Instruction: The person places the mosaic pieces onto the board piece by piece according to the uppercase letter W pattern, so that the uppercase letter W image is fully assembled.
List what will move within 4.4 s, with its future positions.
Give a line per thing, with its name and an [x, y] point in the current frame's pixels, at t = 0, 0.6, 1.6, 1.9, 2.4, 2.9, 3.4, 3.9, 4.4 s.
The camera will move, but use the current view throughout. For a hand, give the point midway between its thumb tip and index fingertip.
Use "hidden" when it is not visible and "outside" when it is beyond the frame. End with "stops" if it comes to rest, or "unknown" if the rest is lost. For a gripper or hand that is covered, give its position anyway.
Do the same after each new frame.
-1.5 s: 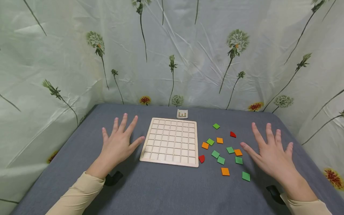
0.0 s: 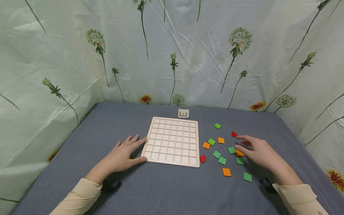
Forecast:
light green square tile: [212, 142] [212, 142] [212, 142] [212, 142] [211, 141] [212, 141] [212, 140] [208, 136] [198, 133]
right hand: [234, 144] [229, 142] [215, 141] [212, 142] [210, 144] [213, 144] [213, 144] [209, 139] [199, 136]

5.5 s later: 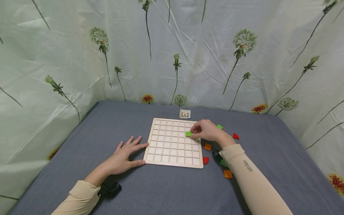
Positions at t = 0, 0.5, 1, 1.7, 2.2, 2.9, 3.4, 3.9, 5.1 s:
right hand: [189, 136] [189, 137] [189, 137] [189, 137] [189, 137] [199, 139] [209, 146] [212, 150] [210, 152]

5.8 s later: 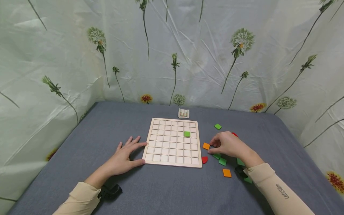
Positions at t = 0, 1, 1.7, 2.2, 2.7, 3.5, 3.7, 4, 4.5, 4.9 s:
orange square tile: [206, 146] [207, 145] [201, 141] [195, 140] [190, 140] [188, 140] stops
right hand: [208, 151] [208, 150] [202, 144] [197, 143] [191, 143] [189, 143] stops

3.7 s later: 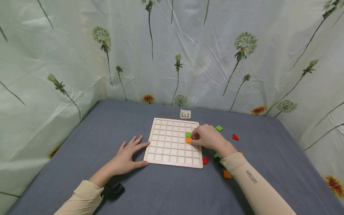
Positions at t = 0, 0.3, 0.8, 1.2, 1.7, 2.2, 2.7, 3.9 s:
right hand: [190, 143] [190, 143] [189, 143] [189, 143] [193, 139] [211, 129] [221, 129] [224, 137]

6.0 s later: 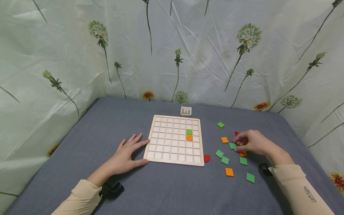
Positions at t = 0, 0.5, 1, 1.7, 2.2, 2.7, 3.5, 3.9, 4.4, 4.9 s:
green square tile: [233, 146] [232, 145] [231, 143] [212, 139] [198, 142] [191, 143] stops
right hand: [233, 149] [233, 148] [232, 147] [213, 143] [199, 145] [193, 147] [191, 147] [190, 147] [190, 147] [195, 148]

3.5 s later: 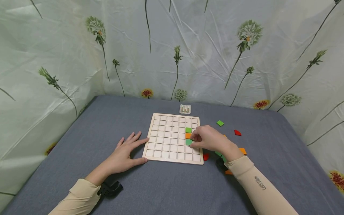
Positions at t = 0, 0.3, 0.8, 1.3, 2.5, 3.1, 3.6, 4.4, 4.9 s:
red quarter-circle tile: [206, 157] [206, 157] [206, 157] [206, 157] [206, 156] [209, 156] [209, 156] [199, 150] [191, 149]
right hand: [190, 146] [190, 146] [189, 146] [194, 147] [204, 160] [207, 159] [208, 159] [197, 153] [189, 153]

